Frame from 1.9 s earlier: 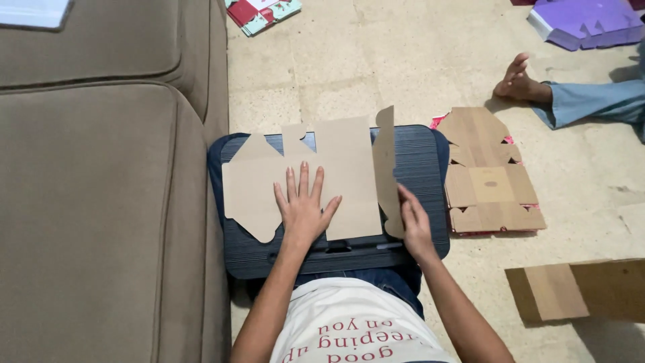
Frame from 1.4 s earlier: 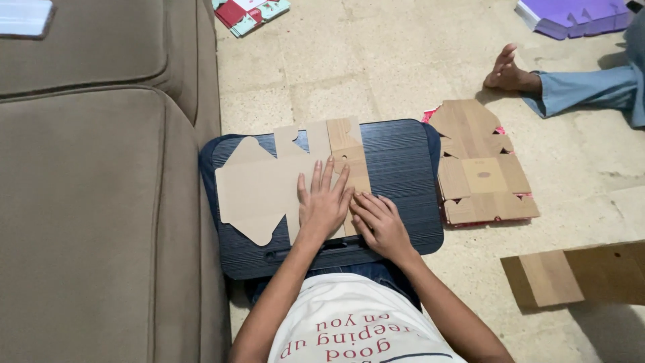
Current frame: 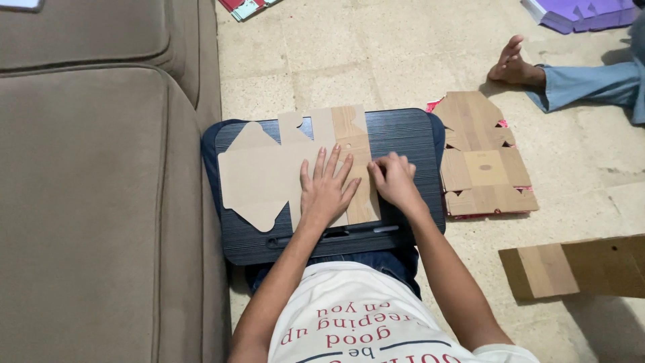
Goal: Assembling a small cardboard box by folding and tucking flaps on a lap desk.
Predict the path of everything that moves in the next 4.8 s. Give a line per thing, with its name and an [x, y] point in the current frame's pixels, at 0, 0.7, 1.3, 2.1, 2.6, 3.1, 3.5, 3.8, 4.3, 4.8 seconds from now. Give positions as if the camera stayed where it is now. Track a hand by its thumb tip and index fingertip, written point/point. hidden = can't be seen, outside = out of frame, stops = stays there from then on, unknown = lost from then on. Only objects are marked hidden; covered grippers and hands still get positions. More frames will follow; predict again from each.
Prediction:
brown wood-grain cardboard box blank: [300, 171] [301, 171] [300, 172] [300, 173] [306, 174] [304, 176] [314, 185] [327, 178] [341, 168] [335, 186]
left hand: [361, 179]/[353, 157] [360, 180]/[352, 158] [359, 180]/[350, 158] [357, 182]/[348, 155] [358, 183]/[353, 158] [335, 197]/[343, 163] [291, 191]/[298, 203] [264, 174]/[273, 177] [336, 207]/[334, 195] [304, 210]/[311, 214]
right hand: [370, 166]/[370, 169] [365, 150]/[369, 156] [360, 132]/[364, 141] [365, 129]/[367, 138] [376, 169]/[366, 175] [337, 190]/[348, 170] [336, 196]/[335, 182] [349, 188]/[349, 176] [348, 189]/[341, 175] [325, 219]/[322, 204]

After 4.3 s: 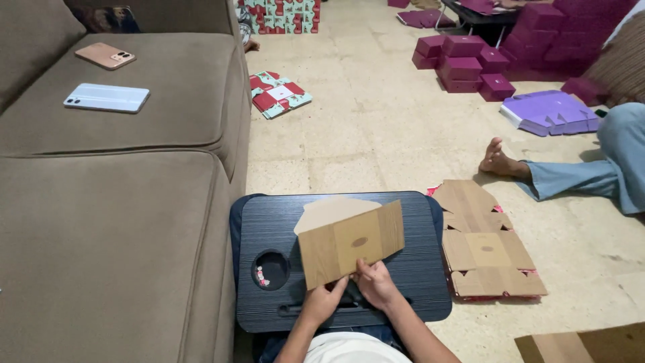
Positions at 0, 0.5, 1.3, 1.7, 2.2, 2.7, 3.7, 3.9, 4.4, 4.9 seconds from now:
brown wood-grain cardboard box blank: [352, 240] [345, 257] [365, 248] [350, 234] [340, 235] [328, 231] [326, 233] [334, 244] [346, 251] [309, 262]
left hand: [346, 277]/[345, 266] [316, 279]/[322, 283] [338, 259]/[340, 276] [333, 256]/[338, 267] [327, 253]/[336, 267] [324, 254]/[334, 259] [306, 247]/[310, 248] [302, 247]/[314, 247] [311, 245]/[316, 238] [304, 253]/[320, 239]
right hand: [358, 260]/[351, 247] [335, 289]/[333, 274] [352, 268]/[350, 290] [344, 258]/[347, 278] [344, 257]/[344, 274] [342, 255]/[337, 269] [322, 264]/[329, 266] [326, 264]/[330, 261] [342, 259]/[341, 244] [333, 258]/[342, 227]

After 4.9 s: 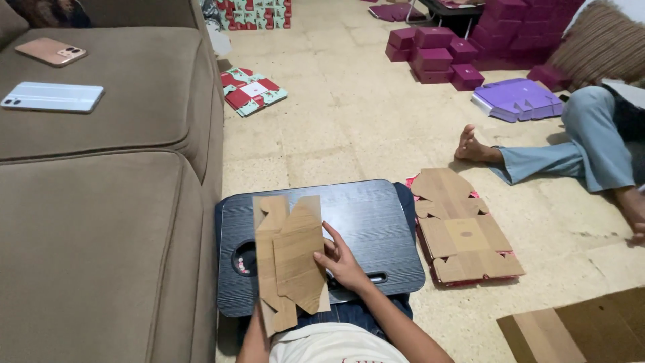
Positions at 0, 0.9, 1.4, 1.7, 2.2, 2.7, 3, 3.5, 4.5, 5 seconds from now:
brown wood-grain cardboard box blank: [290, 262] [315, 220] [314, 221] [315, 221] [316, 222] [310, 221] [307, 221] [305, 221] [314, 236] [323, 244]
left hand: [284, 253]/[300, 236] [313, 257]/[318, 262] [304, 249]/[315, 264] [304, 252]/[314, 265] [307, 252]/[320, 273] [308, 252]/[319, 269] [302, 250]/[314, 265] [292, 246]/[313, 261] [322, 237]/[325, 246] [282, 242]/[298, 239]
right hand: [315, 255]/[322, 222] [324, 247]/[328, 236] [326, 249]/[324, 244] [317, 252]/[324, 270] [317, 251]/[324, 274] [319, 249]/[322, 266] [324, 246]/[325, 261] [325, 242]/[324, 260] [356, 223]/[346, 224] [379, 207]/[377, 200]

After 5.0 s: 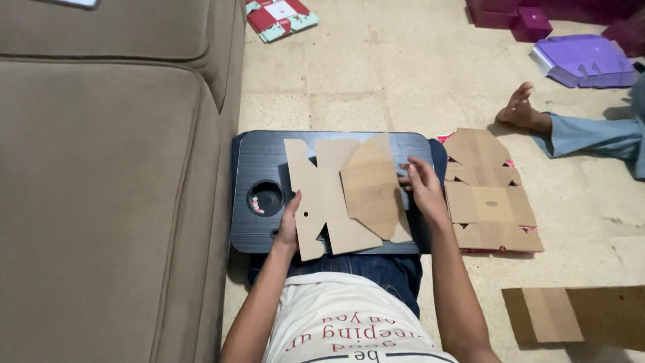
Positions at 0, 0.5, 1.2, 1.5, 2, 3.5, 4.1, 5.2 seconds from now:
brown wood-grain cardboard box blank: [345, 197] [336, 194] [358, 189] [363, 189] [369, 183] [367, 175] [375, 180] [363, 180]
left hand: [302, 189]/[319, 187] [291, 183]/[310, 182] [290, 190]/[307, 186] [293, 191]/[309, 188] [300, 189]/[320, 190] [313, 195]/[319, 208] [306, 194]/[312, 214] [320, 199]/[324, 212]
right hand: [410, 166]/[409, 158] [361, 215]/[376, 185] [318, 290]/[310, 289] [311, 255]/[302, 251] [317, 227]/[310, 213] [327, 191]/[325, 217] [323, 200]/[328, 221] [328, 198]/[327, 215]

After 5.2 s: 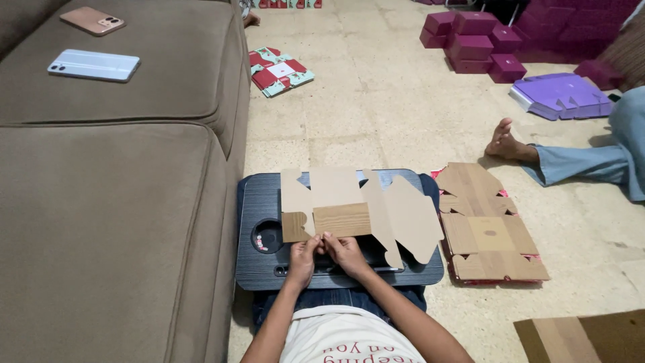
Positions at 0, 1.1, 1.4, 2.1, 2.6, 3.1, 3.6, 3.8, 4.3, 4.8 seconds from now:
brown wood-grain cardboard box blank: [358, 214] [350, 212] [347, 217] [348, 213] [342, 209] stops
left hand: [319, 234]/[323, 246] [319, 229]/[327, 242] [310, 228]/[317, 240] [318, 223]/[326, 237] [321, 223]/[328, 238] [328, 224]/[333, 239] [321, 225]/[325, 239] [325, 225]/[328, 239] [345, 229]/[348, 242] [344, 232]/[337, 246]
right hand: [326, 232]/[326, 249] [331, 229]/[328, 247] [331, 227]/[328, 247] [337, 224]/[333, 241] [335, 223]/[332, 246] [334, 224]/[333, 241] [350, 233]/[342, 238] [353, 231]/[347, 240] [352, 229]/[348, 240] [365, 234]/[357, 244]

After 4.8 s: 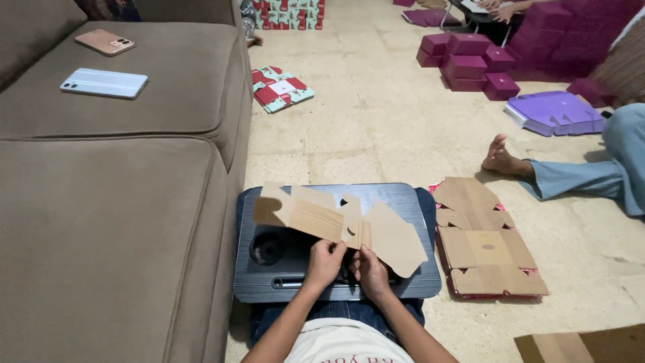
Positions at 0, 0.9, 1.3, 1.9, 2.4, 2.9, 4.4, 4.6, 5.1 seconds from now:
brown wood-grain cardboard box blank: [339, 224] [340, 225] [335, 226] [336, 226] [343, 223] [340, 217] [342, 202] [344, 204] [331, 216]
left hand: [343, 243]/[336, 258] [347, 242]/[354, 262] [339, 239]/[348, 256] [339, 242]/[347, 260] [379, 249]/[377, 260] [368, 244]/[366, 255] [351, 230]/[352, 245] [346, 230]/[354, 233] [318, 244]/[331, 241]
right hand: [363, 246]/[356, 256] [358, 244]/[352, 259] [352, 245]/[348, 264] [367, 246]/[364, 257] [374, 244]/[370, 258] [381, 243]/[376, 259] [372, 247]/[373, 264] [372, 256]/[368, 267] [353, 265]/[348, 269]

